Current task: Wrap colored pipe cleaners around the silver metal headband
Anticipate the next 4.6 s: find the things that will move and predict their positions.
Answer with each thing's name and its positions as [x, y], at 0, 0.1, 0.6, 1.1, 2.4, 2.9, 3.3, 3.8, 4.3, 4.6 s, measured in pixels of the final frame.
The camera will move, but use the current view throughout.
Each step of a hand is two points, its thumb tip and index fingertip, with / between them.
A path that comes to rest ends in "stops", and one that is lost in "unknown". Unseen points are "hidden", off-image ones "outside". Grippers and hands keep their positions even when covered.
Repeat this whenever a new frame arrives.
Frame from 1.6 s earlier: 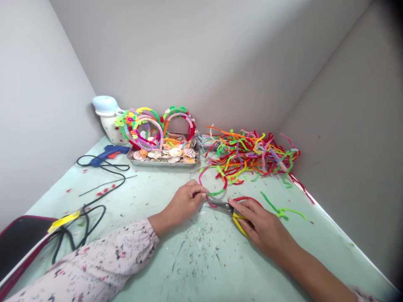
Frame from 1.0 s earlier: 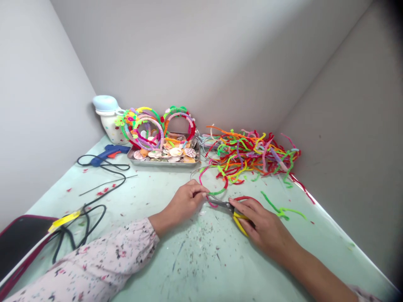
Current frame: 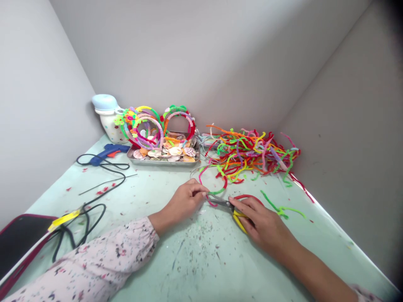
scissors with red and yellow handles: [231, 206] [231, 205] [229, 203] [228, 204] [228, 203] [229, 203] [272, 184] [281, 190] [291, 195] [291, 195]
partly wrapped silver metal headband: [217, 192] [217, 192] [217, 193] [217, 194] [217, 194] [217, 193] [216, 190] [217, 190] [218, 191] [225, 171]
long pink pipe cleaner: [200, 177] [200, 177] [200, 179] [200, 180] [200, 180] [201, 179] [205, 177] [211, 177] [216, 181] [231, 182]
left hand: [206, 193]/[211, 196] [206, 193]/[211, 197] [207, 192]/[209, 198] [206, 193]/[209, 198] [207, 193]/[209, 198] [208, 191]/[209, 196] [208, 188]/[207, 193] [207, 187]/[208, 191] [207, 188]/[209, 191] [201, 182]/[196, 167]
right hand: [243, 215]/[229, 199] [244, 215]/[229, 199] [246, 213]/[230, 199] [249, 213]/[230, 199] [245, 210]/[230, 198] [246, 211]/[230, 199] [278, 194]/[273, 177] [284, 195]/[280, 186] [241, 193]/[235, 179] [243, 175]/[236, 171]

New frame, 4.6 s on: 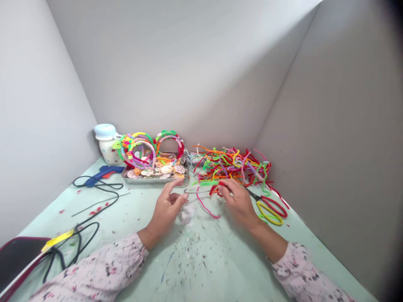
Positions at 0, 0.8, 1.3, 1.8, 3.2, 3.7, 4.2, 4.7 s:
partly wrapped silver metal headband: [207, 184] [220, 164] [206, 174] [211, 163] [199, 180] [201, 181] [197, 191] [197, 193]
long pink pipe cleaner: [198, 190] [198, 190] [198, 190] [194, 185] [191, 179] [192, 178] [191, 176] [201, 180]
left hand: [186, 194]/[184, 182] [198, 208]/[200, 198] [199, 214]/[204, 212] [199, 209]/[199, 210] [181, 190]/[180, 189] [177, 189]/[176, 186] stops
right hand: [222, 186]/[217, 184] [213, 195]/[211, 195] [212, 201]/[206, 200] [218, 192]/[213, 194] [218, 196]/[210, 194] [217, 196]/[209, 195] [212, 202]/[204, 201] [207, 200]/[204, 198]

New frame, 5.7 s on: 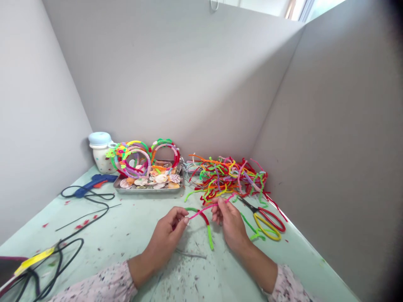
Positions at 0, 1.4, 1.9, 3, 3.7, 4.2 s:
long pink pipe cleaner: [211, 206] [222, 198] [217, 198] [229, 200] [214, 191] [248, 223]
left hand: [188, 218]/[188, 217] [186, 216]/[188, 215] [186, 215]/[189, 215] [193, 223]/[195, 229] [193, 223]/[193, 231] [193, 222]/[192, 228]
right hand: [221, 198]/[213, 202] [235, 192]/[234, 195] [232, 192]/[226, 194] [202, 215]/[200, 218] [201, 218]/[201, 224] [203, 215]/[200, 219]

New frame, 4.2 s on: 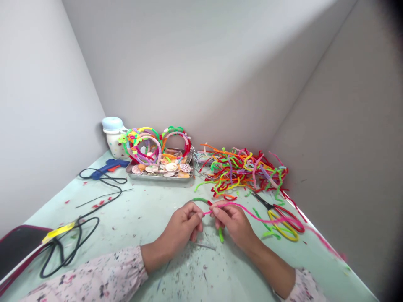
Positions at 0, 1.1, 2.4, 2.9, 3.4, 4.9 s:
long pink pipe cleaner: [266, 221] [265, 225] [255, 206] [259, 216] [255, 202] [255, 206]
left hand: [204, 213]/[202, 219] [208, 218]/[206, 225] [207, 220]/[206, 227] [213, 220]/[212, 225] [212, 222]/[210, 228] [207, 223]/[209, 231]
right hand: [214, 207]/[211, 211] [213, 210]/[210, 213] [217, 205]/[218, 212] [215, 211]/[212, 213] [215, 207]/[218, 217] [211, 215]/[213, 220]

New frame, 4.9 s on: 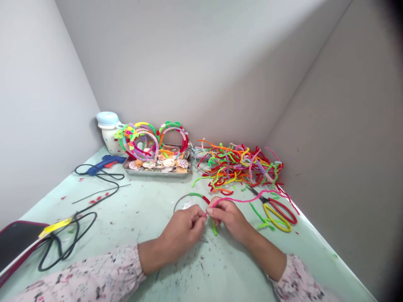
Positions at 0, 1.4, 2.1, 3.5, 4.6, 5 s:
long pink pipe cleaner: [251, 200] [244, 191] [235, 186] [233, 188] [227, 190] [217, 194]
left hand: [205, 217]/[206, 225] [205, 218]/[205, 225] [204, 219]/[202, 226] [214, 226]/[213, 232] [215, 221]/[213, 233] [219, 229]/[214, 232]
right hand: [208, 209]/[210, 214] [212, 201]/[217, 211] [217, 195]/[219, 205] [221, 192]/[222, 203] [220, 194]/[217, 205] [211, 202]/[207, 209]

